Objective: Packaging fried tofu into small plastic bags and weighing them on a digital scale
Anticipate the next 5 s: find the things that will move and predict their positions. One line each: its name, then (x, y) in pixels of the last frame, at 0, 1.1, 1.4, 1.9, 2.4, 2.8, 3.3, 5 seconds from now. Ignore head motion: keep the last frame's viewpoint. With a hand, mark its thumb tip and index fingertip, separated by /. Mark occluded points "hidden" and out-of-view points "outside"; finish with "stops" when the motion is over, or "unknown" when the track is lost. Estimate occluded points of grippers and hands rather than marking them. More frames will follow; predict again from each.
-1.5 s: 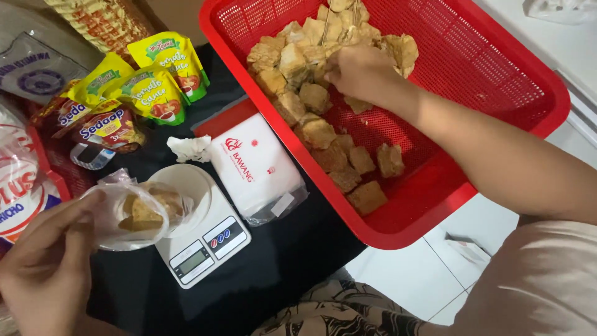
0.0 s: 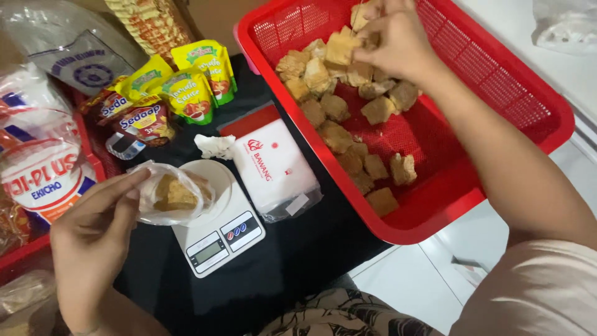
small clear plastic bag of tofu: (173, 194) (146, 205) (142, 211) (139, 216) (144, 221) (126, 245) (157, 218) (161, 187)
square fried tofu piece: (342, 49) (189, 92) (147, 124) (135, 163) (115, 219) hidden hidden hidden
left hand: (131, 191)/(144, 172) (113, 207)/(127, 170) (116, 210)/(127, 174) (113, 214)/(125, 174) (121, 213)/(125, 171) (107, 217)/(119, 182) (120, 215)/(126, 179) (103, 198)/(118, 184)
right hand: (349, 55)/(360, 48) (214, 102)/(209, 84) (171, 135)/(166, 113) (157, 168)/(149, 145) (125, 215)/(136, 203) (116, 220)/(116, 219) (157, 197)/(143, 184) (311, 51)/(331, 14)

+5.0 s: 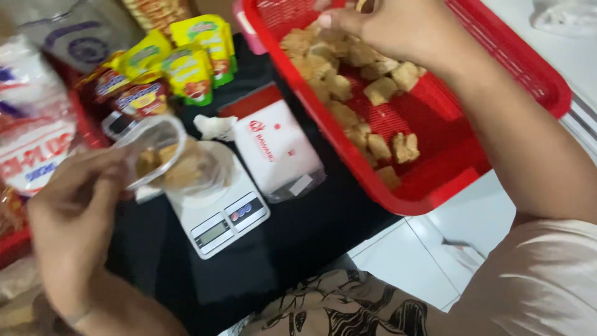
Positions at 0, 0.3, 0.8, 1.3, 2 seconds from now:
left hand: (111, 170)/(126, 156) (113, 178)/(119, 153) (103, 180)/(108, 164) (101, 185)/(108, 164) (116, 179)/(122, 147)
right hand: (324, 19)/outside (371, 68)/(367, 58) (377, 112)/(383, 112) (380, 113)/(390, 109) (391, 80)/(385, 79)

